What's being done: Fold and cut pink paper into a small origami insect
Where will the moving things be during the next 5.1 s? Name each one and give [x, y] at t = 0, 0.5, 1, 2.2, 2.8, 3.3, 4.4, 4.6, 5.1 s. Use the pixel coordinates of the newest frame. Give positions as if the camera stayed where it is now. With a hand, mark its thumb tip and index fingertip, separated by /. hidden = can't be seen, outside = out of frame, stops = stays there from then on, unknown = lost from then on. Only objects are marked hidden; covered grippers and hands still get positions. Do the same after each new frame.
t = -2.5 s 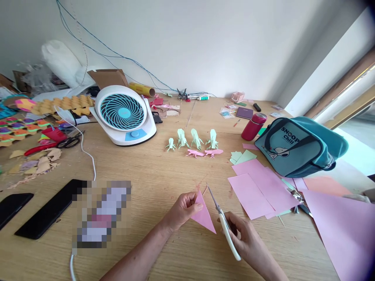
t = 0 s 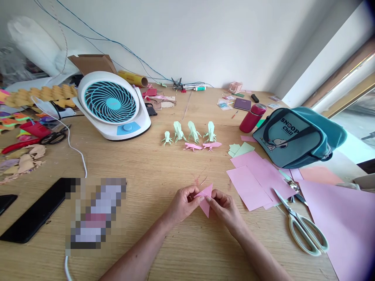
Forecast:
folded pink paper triangle: [206, 200] [201, 207] [204, 195] [206, 196] [207, 197] [207, 197] [201, 198] stops
left hand: [204, 197]/[198, 203] [200, 196]/[197, 205] [203, 194]/[199, 201] [198, 187]/[200, 189] [198, 190]/[202, 191] [201, 190]/[201, 190] [195, 197]/[203, 194] [196, 199]/[204, 197] [200, 199]/[203, 196]
right hand: [207, 196]/[210, 205] [202, 204]/[209, 211] [203, 199]/[210, 206] [214, 193]/[214, 203] [215, 193]/[215, 204] [214, 195]/[212, 204] [205, 199]/[208, 210] stops

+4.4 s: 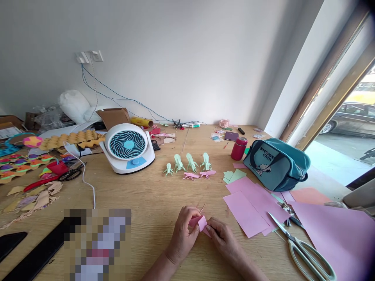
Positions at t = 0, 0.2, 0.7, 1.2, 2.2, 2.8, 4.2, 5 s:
folded pink paper triangle: [200, 224] [201, 225] [201, 225] [204, 232] [199, 252] [203, 243] [206, 240] [210, 239]
left hand: [196, 223]/[202, 219] [196, 225]/[203, 222] [200, 225]/[203, 222] [202, 230]/[204, 230] [208, 230]/[201, 238] [202, 220]/[199, 228] [206, 228]/[209, 232] [205, 227]/[204, 236]
right hand: [205, 225]/[208, 238] [205, 225]/[210, 238] [205, 226]/[205, 235] [206, 228]/[204, 219] [211, 255]/[208, 254] [211, 237]/[210, 240] [212, 240]/[210, 240] [213, 234]/[215, 238]

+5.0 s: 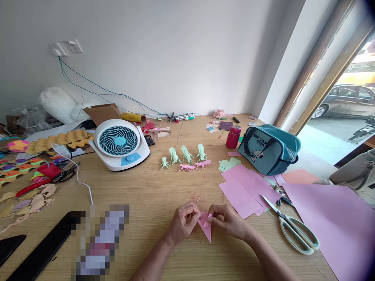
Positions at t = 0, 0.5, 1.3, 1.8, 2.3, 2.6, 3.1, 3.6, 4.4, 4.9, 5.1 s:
folded pink paper triangle: [206, 224] [206, 224] [210, 224] [209, 221] [209, 217] [209, 219] [213, 230] [213, 230] [212, 228] [210, 223] [208, 220]
left hand: [201, 214]/[200, 221] [201, 214]/[202, 222] [202, 221]/[206, 219] [199, 216]/[206, 219] [198, 217]/[205, 216] [200, 219]/[207, 215] [204, 227]/[208, 228] [208, 228]/[203, 223] [209, 225]/[207, 224] [206, 222]/[207, 224] [204, 220]/[206, 223]
right hand: [208, 219]/[210, 223] [209, 217]/[211, 221] [211, 215]/[215, 220] [213, 222]/[216, 221] [216, 215]/[215, 216] [214, 217]/[216, 219] [213, 218]/[214, 223] [216, 220]/[217, 222] [216, 221]/[219, 223] [220, 232]/[213, 231] [216, 223]/[212, 227]

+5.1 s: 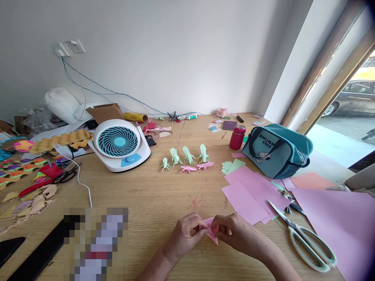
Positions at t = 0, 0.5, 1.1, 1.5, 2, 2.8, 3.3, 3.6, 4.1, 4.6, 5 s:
folded pink paper triangle: [210, 229] [208, 220] [207, 217] [209, 219] [209, 221] [209, 222] [208, 222] [208, 220] stops
left hand: [206, 228]/[208, 231] [202, 222]/[204, 224] [201, 221]/[203, 223] [202, 222]/[204, 224] [202, 222]/[204, 225] [202, 221]/[202, 224] [201, 221]/[200, 222] [201, 221]/[201, 220] [199, 217]/[200, 219] [200, 217]/[199, 215] [200, 215]/[199, 214]
right hand: [219, 232]/[214, 236] [211, 224]/[214, 228] [212, 222]/[211, 221] [213, 221]/[212, 223] [213, 224]/[212, 225] [213, 221]/[217, 224] [213, 223]/[216, 225] [213, 222]/[217, 224] [214, 217]/[216, 219] stops

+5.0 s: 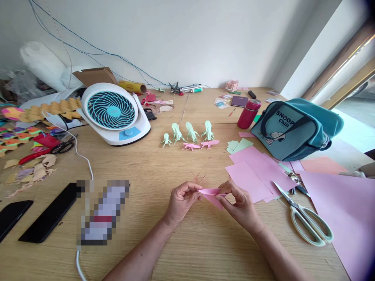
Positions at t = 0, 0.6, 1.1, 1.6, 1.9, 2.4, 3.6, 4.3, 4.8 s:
left hand: [202, 192]/[201, 191] [200, 194]/[200, 196] [201, 192]/[200, 193] [198, 191]/[200, 196] [196, 191]/[199, 195] [201, 195]/[203, 192] [202, 193]/[202, 191] [201, 191]/[203, 190] [204, 196]/[207, 196]
right hand: [218, 195]/[221, 198] [219, 194]/[220, 198] [219, 195]/[221, 197] [219, 197]/[217, 200] [217, 197]/[218, 200] [219, 196]/[221, 200] [218, 196]/[223, 199] [216, 199]/[215, 199] [214, 200]/[211, 200]

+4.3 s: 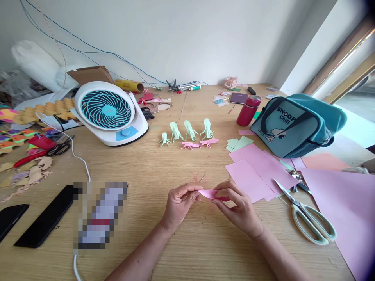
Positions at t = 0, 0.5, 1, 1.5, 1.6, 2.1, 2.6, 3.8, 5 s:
folded pink paper triangle: [211, 195] [210, 197] [209, 199] [215, 203] [215, 203] [211, 202] [209, 198] [213, 230] [219, 231]
left hand: [200, 192]/[203, 190] [204, 196]/[206, 197] [206, 198]/[208, 201] [206, 200]/[208, 202] [206, 200]/[209, 202] [207, 200]/[209, 203] [209, 196]/[209, 202] [211, 234]/[214, 237] [207, 236]/[210, 242]
right hand: [216, 200]/[215, 200] [214, 201]/[211, 200] [214, 203]/[209, 202] [213, 203]/[210, 204] [213, 203]/[211, 205] [213, 201]/[211, 205] [214, 198]/[212, 201] [219, 229]/[218, 233] [215, 228]/[220, 234]

